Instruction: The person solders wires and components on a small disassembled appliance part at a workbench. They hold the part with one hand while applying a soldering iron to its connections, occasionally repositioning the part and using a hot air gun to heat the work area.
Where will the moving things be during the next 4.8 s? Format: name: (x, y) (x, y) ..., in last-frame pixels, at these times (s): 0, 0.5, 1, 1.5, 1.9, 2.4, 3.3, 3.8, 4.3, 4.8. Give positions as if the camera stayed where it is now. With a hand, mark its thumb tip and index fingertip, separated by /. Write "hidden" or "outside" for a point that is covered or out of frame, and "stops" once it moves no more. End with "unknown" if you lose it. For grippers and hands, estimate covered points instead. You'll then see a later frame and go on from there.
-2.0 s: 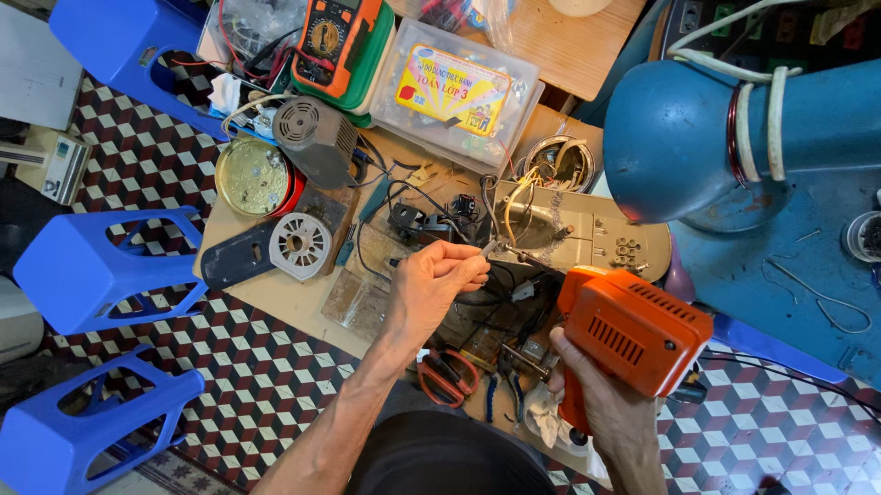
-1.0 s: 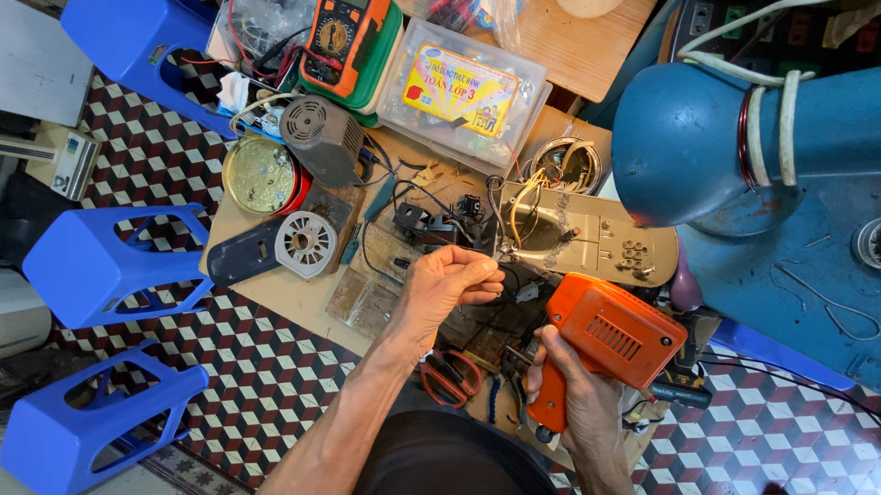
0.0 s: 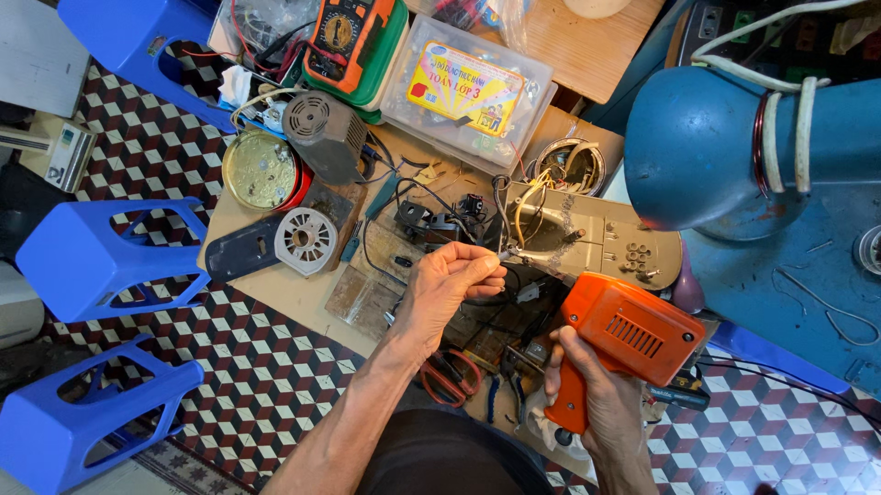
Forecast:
orange soldering gun: (626, 333) (627, 332) (632, 345) (631, 354) (641, 363) (642, 350) (635, 329) (621, 326) (579, 336) (601, 323)
short piece of solder wire: (502, 254) (501, 259) (506, 267) (519, 268) (529, 277) (533, 268) (520, 249) (514, 249) (503, 249) (498, 248)
left hand: (489, 258)/(492, 259) (488, 261)/(492, 262) (496, 269)/(497, 269) (509, 272)/(510, 270) (519, 282)/(519, 277) (526, 275)/(524, 269) (511, 255)/(509, 252) (507, 254)/(507, 251) (497, 255)/(497, 253) (490, 252)/(491, 251)
right hand: (567, 335)/(561, 335) (569, 337)/(563, 334) (567, 346)/(572, 344) (565, 358)/(570, 356) (574, 368)/(581, 355) (582, 358)/(599, 336) (568, 347)/(569, 335) (561, 335)/(569, 331) (549, 339)/(545, 313) (540, 322)/(544, 317)

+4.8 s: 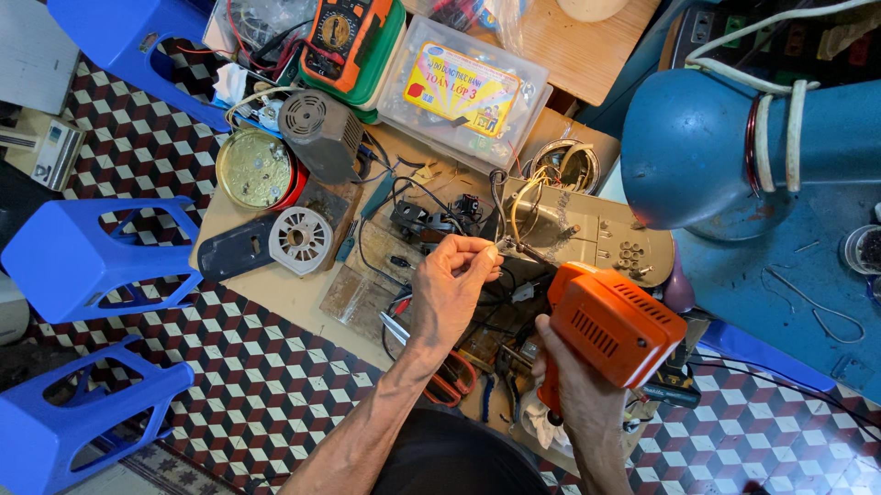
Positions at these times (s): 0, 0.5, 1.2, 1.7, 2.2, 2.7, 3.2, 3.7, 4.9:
orange soldering gun: (610, 327) (617, 306) (624, 326) (606, 324) (588, 328) (564, 336) (556, 337) (568, 344) (589, 353)
short piece of solder wire: (500, 245) (499, 231) (499, 236) (496, 241) (488, 244) (476, 257) (475, 259) (480, 263) (484, 254)
left hand: (492, 249)/(491, 248) (488, 235)/(490, 235) (489, 242)/(489, 242) (487, 243)/(485, 243) (481, 246)/(474, 246) (470, 256)/(462, 252) stops
right hand: (544, 326)/(548, 321) (563, 301)/(549, 310) (557, 325)/(564, 318) (542, 324)/(547, 318) (526, 327)/(530, 322) (509, 335)/(510, 334) (503, 337)/(505, 336) (515, 343)/(517, 340) (533, 352)/(533, 353)

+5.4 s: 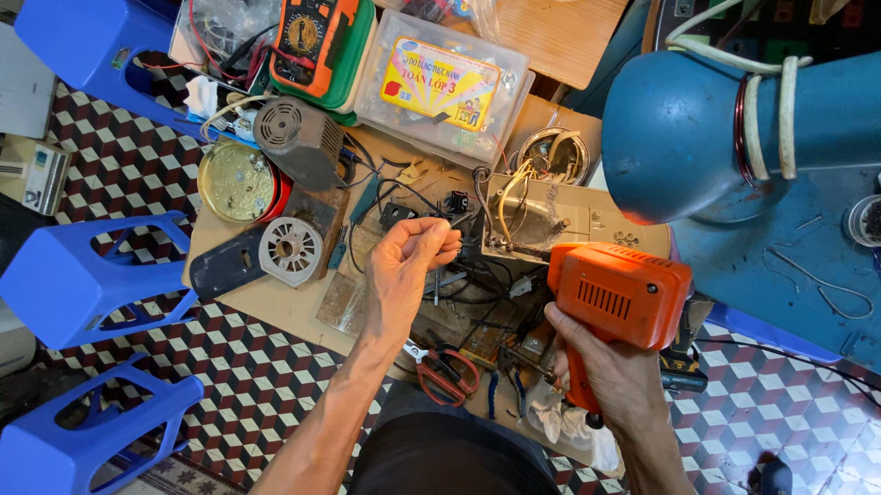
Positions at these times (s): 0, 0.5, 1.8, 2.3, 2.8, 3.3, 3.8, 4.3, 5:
orange soldering gun: (614, 298) (623, 310) (615, 303) (620, 298) (628, 290) (626, 277) (620, 273) (619, 267) (627, 266)
short piece of solder wire: (460, 219) (460, 207) (469, 215) (469, 211) (496, 202) (500, 196) (498, 194) stops
left hand: (437, 228)/(444, 226) (441, 217)/(449, 214) (446, 228)/(454, 225) (446, 224)/(452, 219) (477, 209)/(479, 200) (483, 201)/(485, 195) (483, 199)/(486, 193) (481, 197)/(484, 191) (480, 194)/(483, 187)
right hand: (555, 314)/(558, 315) (562, 325)/(564, 324) (551, 320)/(555, 315) (557, 313)/(560, 310) (565, 306)/(564, 311) (565, 295)/(566, 297) (561, 292)/(562, 301) stops

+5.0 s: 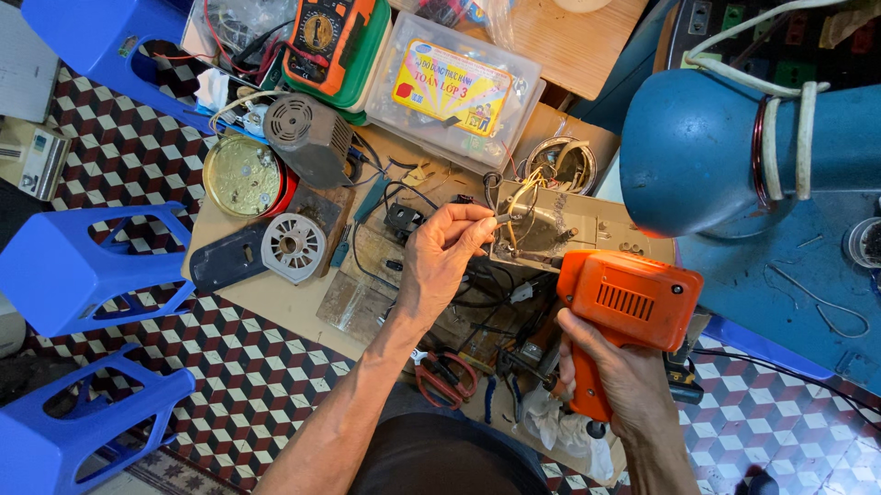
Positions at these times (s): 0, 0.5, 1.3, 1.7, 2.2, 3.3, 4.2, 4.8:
orange soldering gun: (625, 301) (626, 296) (622, 299) (630, 302) (625, 299) (619, 308) (588, 336) (610, 337)
right hand: (565, 317)/(565, 329) (569, 313)/(570, 319) (562, 315)/(564, 325) (570, 318)/(571, 324) (566, 316)/(569, 316) (560, 332)/(566, 331) (567, 357)/(559, 324) (559, 347)/(569, 309)

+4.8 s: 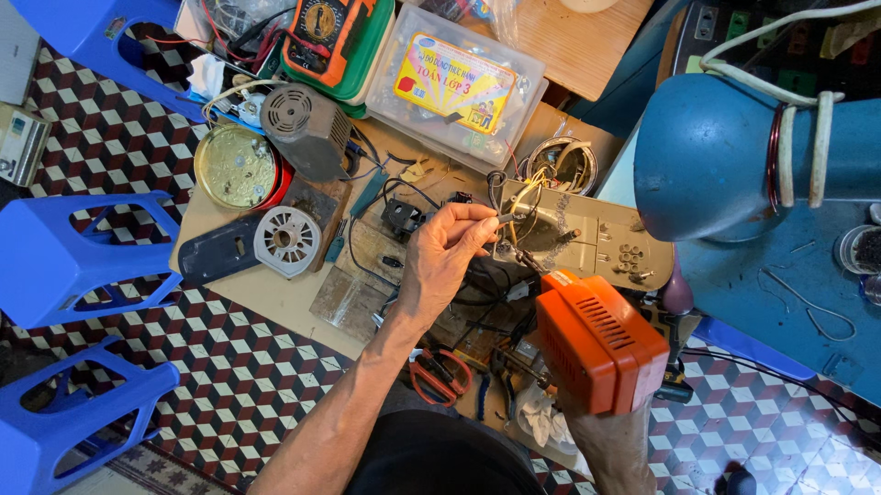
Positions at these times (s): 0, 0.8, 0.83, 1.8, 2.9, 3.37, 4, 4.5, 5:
orange soldering gun: (597, 342) (595, 337) (598, 339) (596, 331) (604, 328) (608, 327) (598, 333) (593, 333) (591, 330)
short piece of solder wire: (505, 219) (505, 219) (503, 220) (477, 248) (473, 244) (475, 244) (487, 239) stops
left hand: (488, 223)/(492, 219) (489, 223)/(492, 218) (488, 226)/(490, 220) (461, 257)/(463, 248) (455, 253)/(459, 244) (457, 251)/(461, 244) (475, 247)/(474, 241) (473, 251)/(473, 243) (476, 245)/(476, 237)
right hand: (548, 351)/(559, 314) (538, 340)/(556, 304) (539, 342)/(559, 305) (535, 349)/(532, 335) (539, 336)/(544, 331) (540, 335)/(543, 334) (533, 335)/(536, 330) (528, 333)/(531, 330) (526, 333)/(531, 326)

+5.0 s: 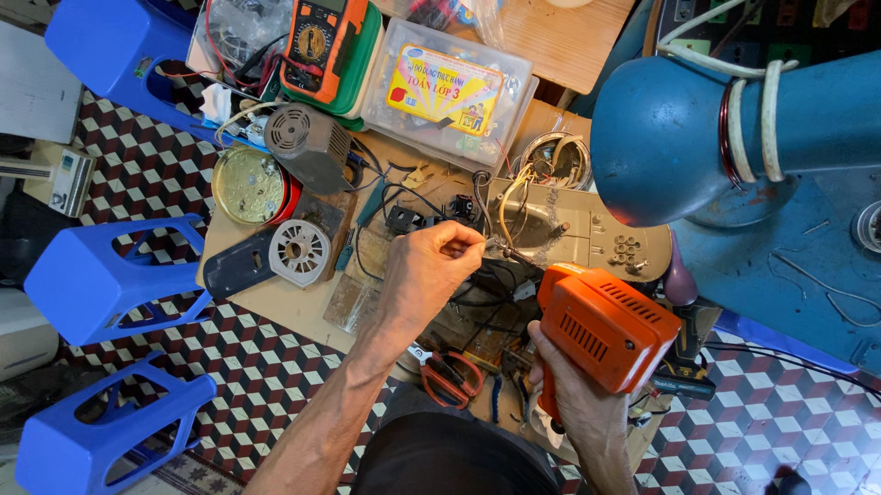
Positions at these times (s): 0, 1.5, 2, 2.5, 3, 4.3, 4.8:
orange soldering gun: (604, 329) (594, 312) (587, 308) (583, 309) (584, 311) (580, 308) (576, 309)
left hand: (480, 248)/(480, 239) (484, 241)/(481, 241) (478, 246)/(476, 243) (476, 246)/(473, 245) (474, 240)/(463, 244) (469, 227)/(458, 235) (467, 229)/(455, 238)
right hand: (537, 334)/(544, 327) (535, 318)/(535, 322) (530, 320)/(530, 318) (525, 315)/(525, 314) (528, 320)/(530, 318) (522, 314)/(524, 312) (521, 317)/(523, 312)

